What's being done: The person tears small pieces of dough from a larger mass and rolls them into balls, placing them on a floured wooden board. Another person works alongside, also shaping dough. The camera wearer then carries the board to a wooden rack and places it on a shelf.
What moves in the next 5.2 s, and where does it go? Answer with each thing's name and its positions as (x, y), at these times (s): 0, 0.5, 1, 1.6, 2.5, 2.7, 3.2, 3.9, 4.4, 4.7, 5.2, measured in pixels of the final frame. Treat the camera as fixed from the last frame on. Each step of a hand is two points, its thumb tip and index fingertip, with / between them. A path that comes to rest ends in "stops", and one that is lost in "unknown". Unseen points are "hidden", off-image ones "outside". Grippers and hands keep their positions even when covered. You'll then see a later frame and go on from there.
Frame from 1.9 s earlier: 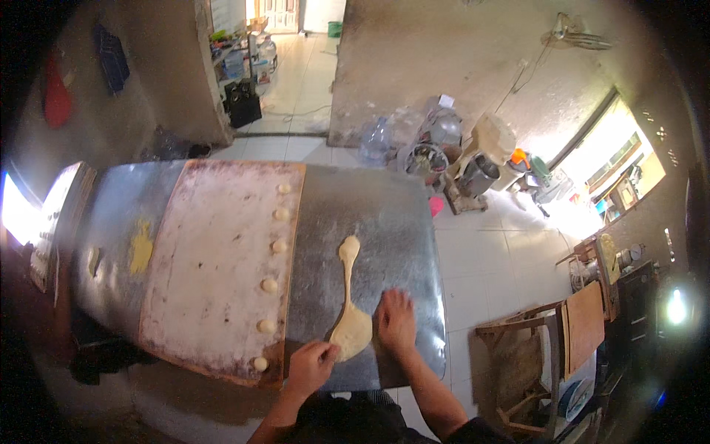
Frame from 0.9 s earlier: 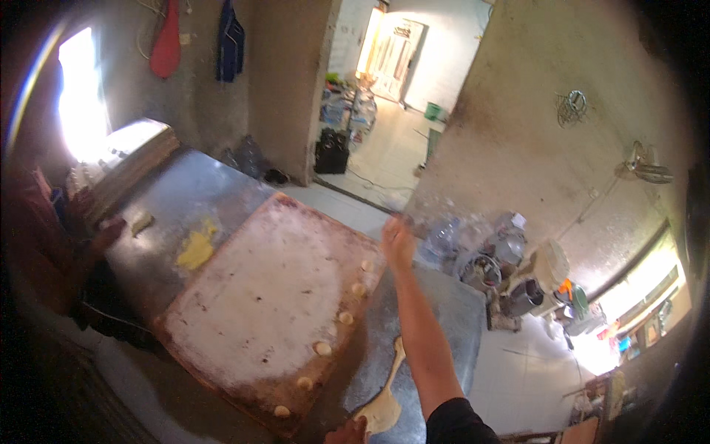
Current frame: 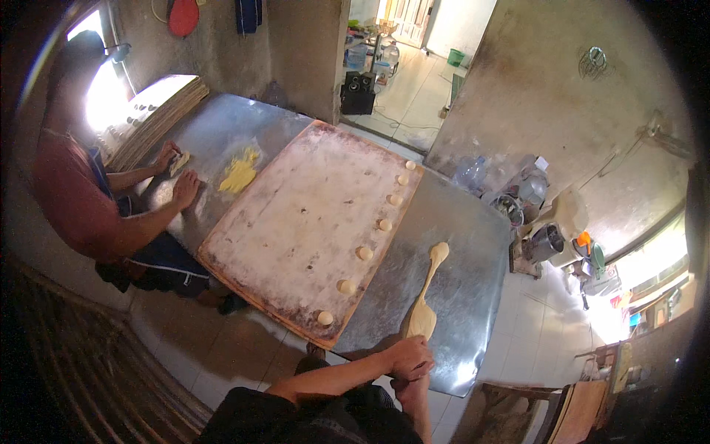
small dough ball: hidden hidden hidden hidden hidden (457, 330) (291, 302) stops
left hand: (428, 370)/(425, 367) (419, 359)/(423, 355) (409, 361)/(416, 356) (400, 355)/(407, 353) (387, 353)/(393, 350) (398, 343)/(385, 324) (416, 346)/(413, 338) (430, 362)/(429, 357) (418, 360)/(420, 355) (407, 360)/(413, 354) (396, 354)/(399, 351)
right hand: (421, 358)/(409, 359) (441, 348)/(461, 333) (423, 347)/(440, 332) (431, 338)/(443, 323) (454, 326)/(466, 312) (458, 327)/(468, 326) (297, 320)/(300, 293) (420, 355)/(404, 353) (442, 337)/(455, 325) (440, 342)/(454, 322) (418, 349)/(427, 327)

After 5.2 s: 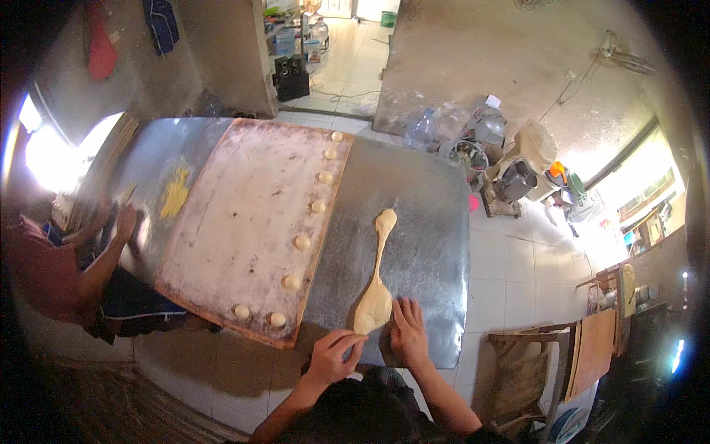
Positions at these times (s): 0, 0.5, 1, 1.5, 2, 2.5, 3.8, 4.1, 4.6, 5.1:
large dough mass: (374, 304) (374, 304) (374, 304) (395, 287) (375, 303) (377, 297) (376, 307) stops
left hand: (362, 341)/(364, 337) (338, 339)/(340, 334) (344, 342)/(346, 336) (390, 326)/(383, 319) (367, 350)/(364, 333) (395, 335)/(380, 336) (362, 299)/(364, 294) (348, 312)/(354, 315) (344, 318)/(348, 322) (351, 320)/(355, 321)
right hand: (391, 327)/(396, 302) (409, 294)/(422, 275) (447, 309)/(456, 300) (257, 271)/(261, 244) (380, 315)/(361, 321) (399, 364)/(399, 369) (390, 324)/(398, 300) (386, 309)/(397, 284) (418, 274)/(439, 258) (412, 294)/(422, 273)

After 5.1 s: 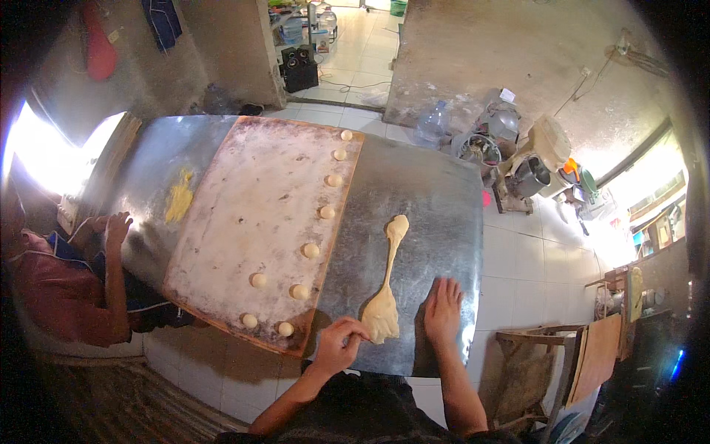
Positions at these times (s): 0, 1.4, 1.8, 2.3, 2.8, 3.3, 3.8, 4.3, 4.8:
small dough ball: hidden hidden (389, 367) hidden hidden hidden (227, 272) stops
left hand: (360, 329)/(363, 331) (389, 369)/(392, 343) (392, 342)/(380, 342) (384, 346)/(393, 338) (404, 341)/(406, 336) (373, 340)/(374, 335) (359, 340)/(355, 332) (395, 334)/(390, 321) (385, 356)/(389, 338)
right hand: (422, 300)/(432, 279) (387, 322)/(368, 327) (391, 371)/(392, 377) (394, 343)/(398, 321) (414, 304)/(426, 285) (437, 292)/(455, 275) (444, 307)/(456, 291) (245, 276)/(245, 248) (402, 323)/(375, 332)

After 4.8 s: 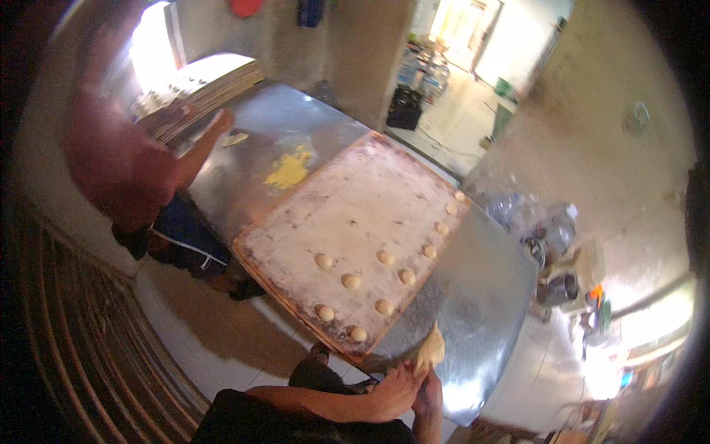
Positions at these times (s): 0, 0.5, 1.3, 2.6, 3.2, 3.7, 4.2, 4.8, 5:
small dough ball: hidden hidden hidden (465, 359) (294, 290) stops
left hand: (423, 386)/(431, 372) (433, 381)/(423, 378) (426, 373)/(431, 371) (423, 370)/(410, 351) (410, 345)/(422, 343) (441, 391)/(451, 378) (438, 371)/(426, 368) (434, 372)/(435, 368) (428, 369)/(427, 364)
right hand: (437, 365)/(410, 366) (431, 400)/(426, 404) (446, 368)/(462, 354) (472, 360)/(485, 359) (338, 335)/(346, 311) (434, 358)/(413, 360) (452, 393)/(453, 391) (445, 355)/(460, 342) (463, 342)/(479, 328)

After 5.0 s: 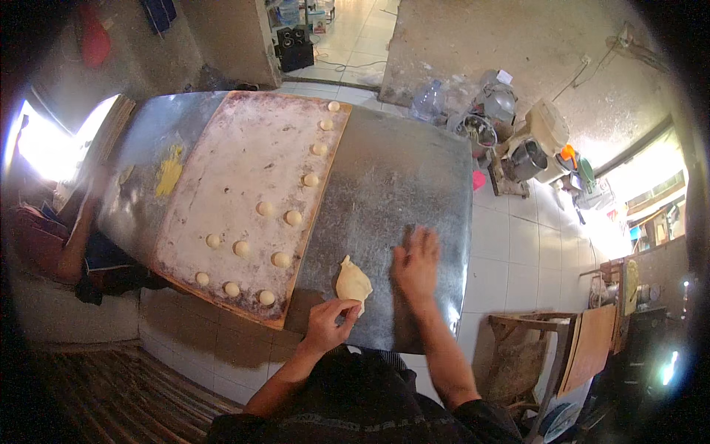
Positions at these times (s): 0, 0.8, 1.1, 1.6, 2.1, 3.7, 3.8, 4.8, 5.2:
large dough mass: (353, 283) (349, 287) (349, 287) (361, 291) (355, 282) (355, 288) (355, 288) (370, 274) (373, 273)
small dough ball: hidden hidden hidden hidden hidden hidden hidden (222, 169) (190, 227)
left hand: (361, 311)/(358, 307) (342, 309)/(340, 304) (333, 303)/(329, 292) (379, 304)/(373, 295) (357, 317)/(359, 299) (353, 314)/(359, 312) (351, 315)/(358, 314) (386, 299)/(378, 299) (377, 303)/(377, 283)
right hand: (406, 263)/(418, 242) (403, 268)/(412, 246) (429, 272)/(444, 259) (225, 191)/(222, 165) (378, 291)/(350, 298) (416, 269)/(431, 250) (425, 267)/(441, 249) (211, 170)/(208, 147) (372, 256)/(370, 268)

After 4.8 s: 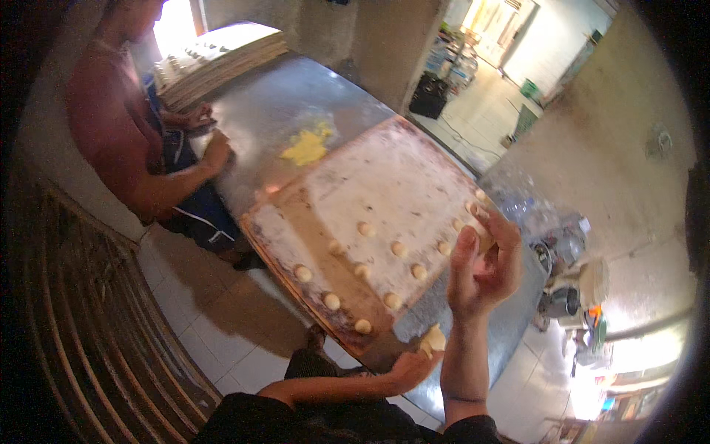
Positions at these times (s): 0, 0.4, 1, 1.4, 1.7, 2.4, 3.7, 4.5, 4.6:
small dough ball: (479, 239) (315, 216) stops
left hand: (435, 367)/(424, 363) (426, 367)/(434, 351) (430, 376)/(428, 370) (435, 367)/(431, 365) (424, 364)/(433, 364) (414, 364)/(418, 368) (429, 366)/(432, 358) (444, 372)/(442, 366) (441, 359)/(428, 356)
right hand: (459, 226)/(475, 210) (457, 332)/(446, 340) (419, 364)/(408, 365) (445, 377)/(460, 371) (433, 380)/(456, 367) (457, 343)/(477, 332) (383, 182)/(398, 163) (423, 359)/(419, 351) (424, 368)/(416, 363)

